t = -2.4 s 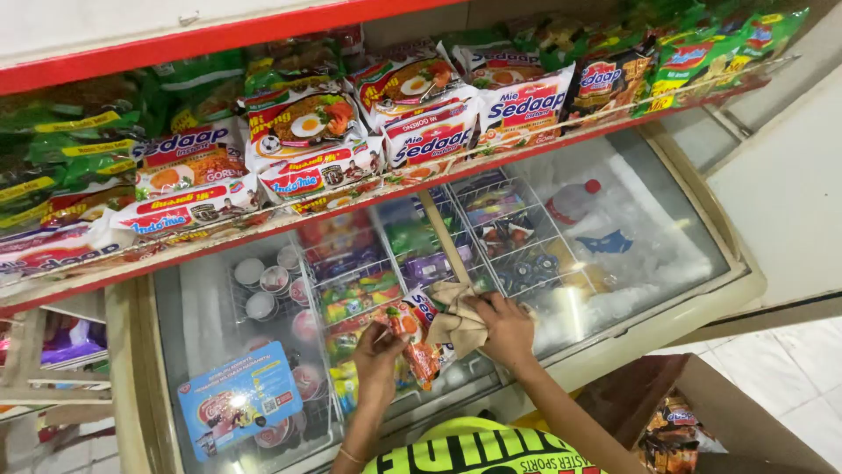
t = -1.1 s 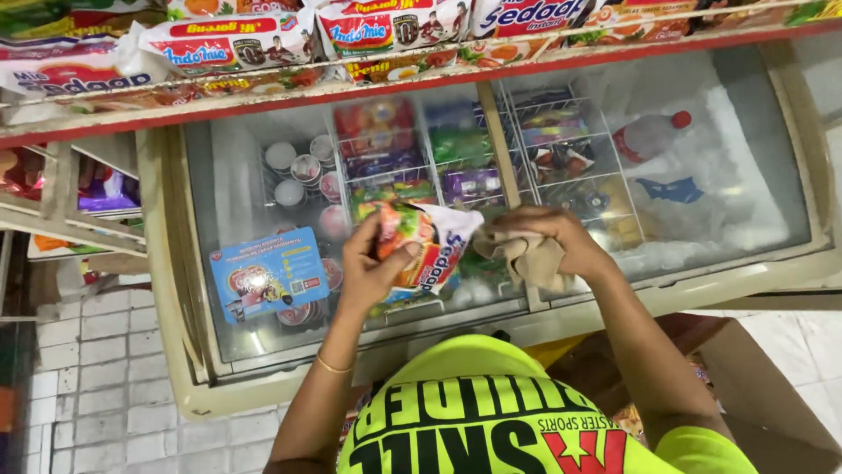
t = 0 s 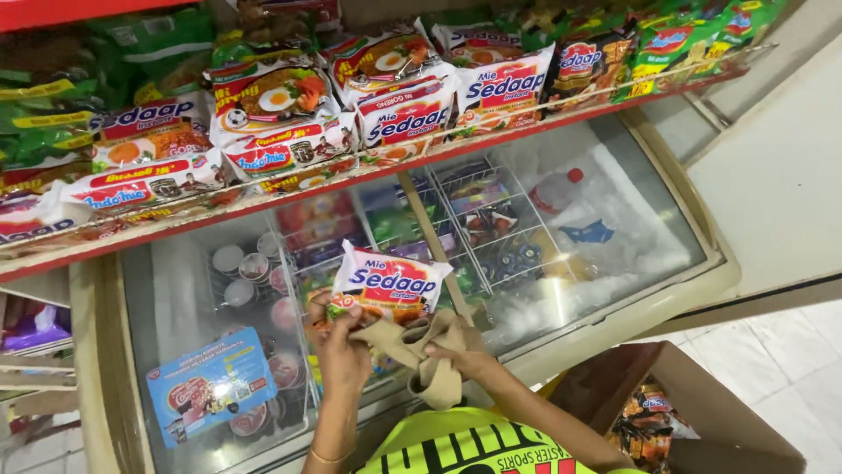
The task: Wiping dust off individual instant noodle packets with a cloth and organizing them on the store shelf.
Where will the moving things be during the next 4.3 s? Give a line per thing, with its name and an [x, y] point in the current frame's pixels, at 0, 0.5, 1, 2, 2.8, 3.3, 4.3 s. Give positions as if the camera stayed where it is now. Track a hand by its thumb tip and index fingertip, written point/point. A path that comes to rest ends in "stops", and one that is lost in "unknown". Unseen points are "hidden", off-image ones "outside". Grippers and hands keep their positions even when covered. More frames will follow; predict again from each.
beige cloth: [424, 355] [480, 352] [498, 341] [479, 288] [424, 296] [466, 284] [478, 307]
white Mie Sedaap noodle packet: [387, 286] [412, 309] [432, 304] [397, 278] [390, 264] [404, 287] [421, 295]
left hand: [354, 315]/[334, 296] [355, 314]/[369, 291] [370, 294]/[390, 302] [367, 282]/[373, 282] [365, 265]/[363, 267] [374, 270]/[373, 274] [389, 278]/[388, 271]
right hand: [428, 352]/[425, 324] [482, 340]/[448, 335] [488, 342]/[474, 322] [446, 315]/[457, 223] [417, 306]/[411, 276] [445, 279]/[449, 267] [464, 265]/[458, 266]

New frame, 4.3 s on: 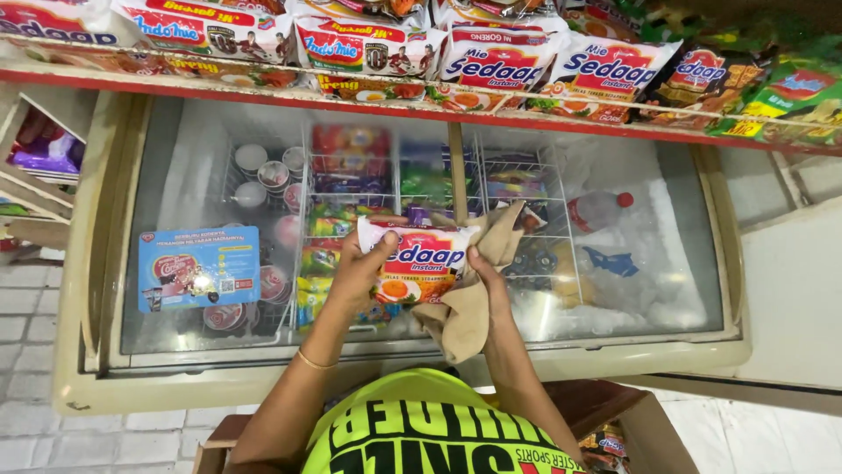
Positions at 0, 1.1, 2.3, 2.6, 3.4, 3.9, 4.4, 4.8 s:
beige cloth: [470, 296] [476, 266] [385, 334] [414, 302] [417, 306] [443, 255] [425, 287] [423, 299]
white Mie Sedaap noodle packet: [418, 263] [430, 235] [369, 234] [371, 247] [376, 283] [374, 269] [331, 241] [348, 233]
left hand: [394, 233]/[395, 227] [383, 218]/[388, 228] [331, 219]/[357, 216] [337, 236]/[366, 233] [370, 331]/[402, 285] [359, 274]/[358, 255] [326, 253]/[316, 231] [333, 250]/[331, 233]
right hand: [472, 250]/[465, 250] [456, 267]/[489, 260] [395, 338]/[377, 297] [408, 305]/[403, 271] [414, 290]/[409, 291] [427, 282]/[437, 258] [417, 290]/[427, 272] [410, 306]/[418, 271]

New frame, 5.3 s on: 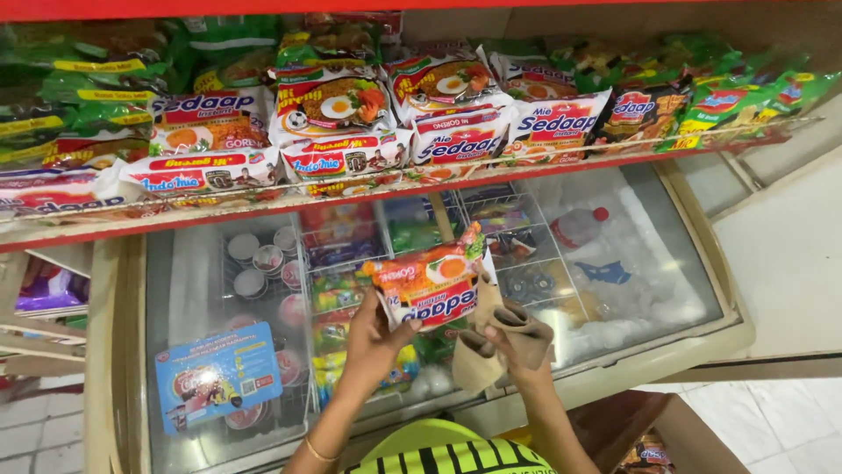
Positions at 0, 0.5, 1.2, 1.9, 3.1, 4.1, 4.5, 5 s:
beige cloth: [497, 342] [601, 280] [632, 93] [593, 127] [543, 330] [527, 418] [618, 445] [728, 468]
white Mie Sedaap noodle packet: [429, 283] [544, 209] [572, 59] [547, 78] [546, 72] hidden hidden hidden
left hand: [417, 326]/[404, 290] [520, 263]/[524, 220] [539, 62]/[544, 42] [517, 84]/[514, 91] [539, 170]/[544, 153] unknown
right hand: [488, 334]/[496, 315] [580, 268]/[625, 252] [617, 92]/[626, 77] [580, 126]/[587, 104] [540, 335]/[537, 327] [528, 416]/[527, 409] [643, 433]/[616, 429] [727, 456]/[731, 457]

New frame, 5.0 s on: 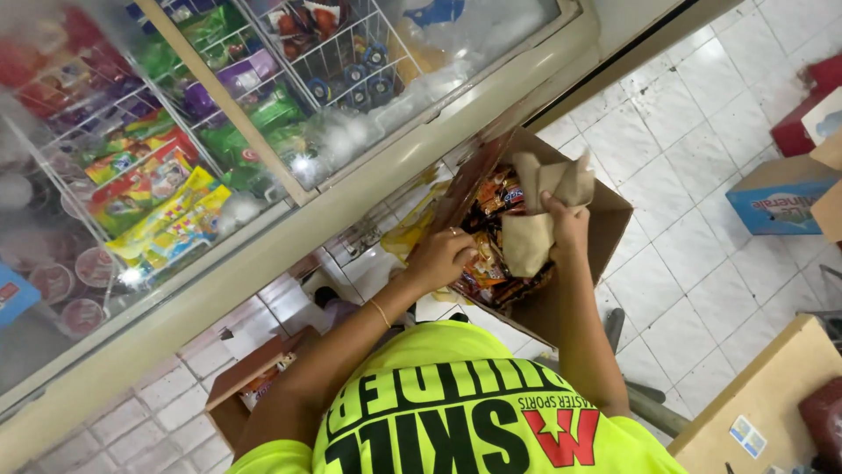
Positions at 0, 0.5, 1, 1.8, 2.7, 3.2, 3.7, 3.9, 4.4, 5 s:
beige cloth: [542, 211] [509, 259] [529, 236] [563, 287] [311, 239] [390, 243] [267, 213] [213, 254] [133, 217] [281, 172]
Indomie Mi Goreng noodle packet: hidden hidden hidden [529, 202] [283, 197] [261, 194] [195, 191] [159, 182] [139, 160] [245, 141]
left hand: [474, 252]/[470, 256] [469, 255]/[469, 256] [476, 271]/[473, 268] [445, 221]/[479, 222] [238, 187]/[294, 165] [209, 185]/[237, 171] [145, 187]/[185, 160] [118, 176]/[136, 169] [105, 178]/[139, 173] [235, 147]/[238, 138]
right hand: [540, 201]/[546, 200] [500, 254]/[509, 233] [529, 224]/[537, 223] [564, 281]/[555, 260] [366, 259]/[293, 228] [388, 208]/[394, 197] [283, 226]/[254, 205] [230, 275]/[200, 256] [148, 239]/[128, 197] [277, 202]/[281, 157]

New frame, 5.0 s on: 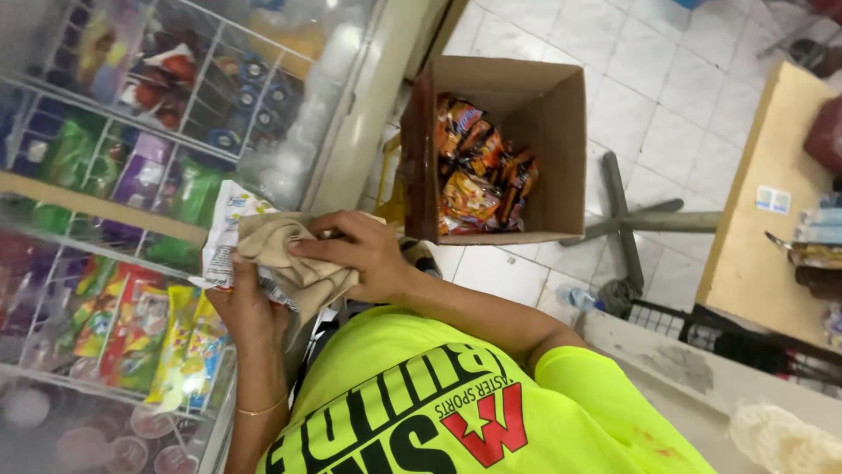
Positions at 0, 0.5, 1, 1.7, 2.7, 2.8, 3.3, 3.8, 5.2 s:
beige cloth: [300, 259] [352, 240] [266, 265] [146, 352] [116, 357] [165, 316] [261, 290] [249, 313] [181, 364]
Indomie Mi Goreng noodle packet: [243, 244] [277, 267] [235, 314] [28, 467] [52, 439] [65, 425] [125, 326] [141, 326] [64, 366]
left hand: [239, 255]/[235, 243] [316, 284]/[268, 255] [175, 385]/[95, 381] outside [93, 430]/[6, 452] [109, 427]/[24, 442] [34, 463]/[33, 383] [132, 392]/[62, 370] [50, 388]/[29, 388]
right hand: [313, 289]/[292, 246] [343, 230]/[354, 204] [263, 252]/[251, 251] [135, 370]/[98, 334] [112, 389]/[71, 341] [151, 334]/[121, 295] [217, 270]/[212, 251] [185, 268]/[184, 241] [241, 335]/[163, 370]

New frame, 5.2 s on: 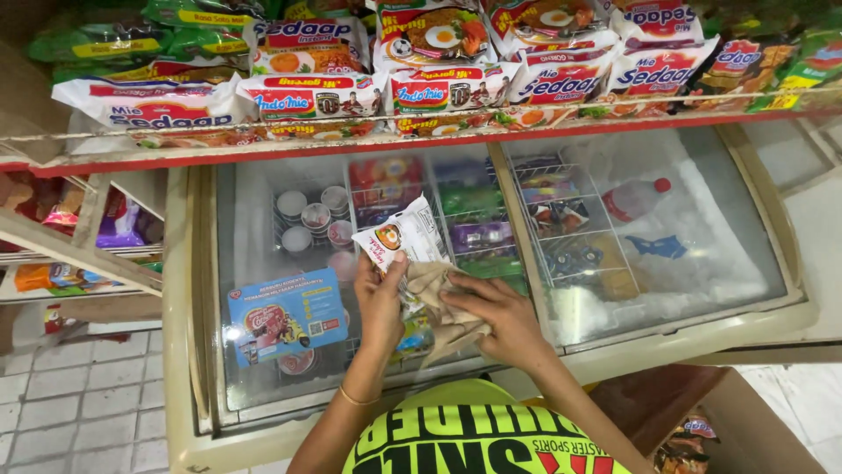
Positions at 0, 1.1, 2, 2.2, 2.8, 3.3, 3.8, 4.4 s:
beige cloth: [445, 305] [497, 329] [405, 104] [402, 109] [426, 162] [467, 280] [501, 314] [589, 370]
Indomie Mi Goreng noodle packet: [405, 250] [383, 228] [306, 27] [301, 45] [304, 47] [310, 49] [315, 45] hidden
left hand: [396, 253]/[380, 243] [367, 270]/[338, 240] [282, 44]/outside [286, 59]/[267, 27] [337, 63]/[319, 31] [365, 87]/[344, 47] [368, 79]/[347, 43] [594, 357]/[589, 355]
right hand: [478, 326]/[445, 299] [482, 333]/[475, 295] [398, 102]/[391, 73] [390, 110]/[388, 79] [413, 166]/[408, 99] [465, 274]/[467, 261] [512, 298]/[505, 289] [618, 355]/[595, 352]

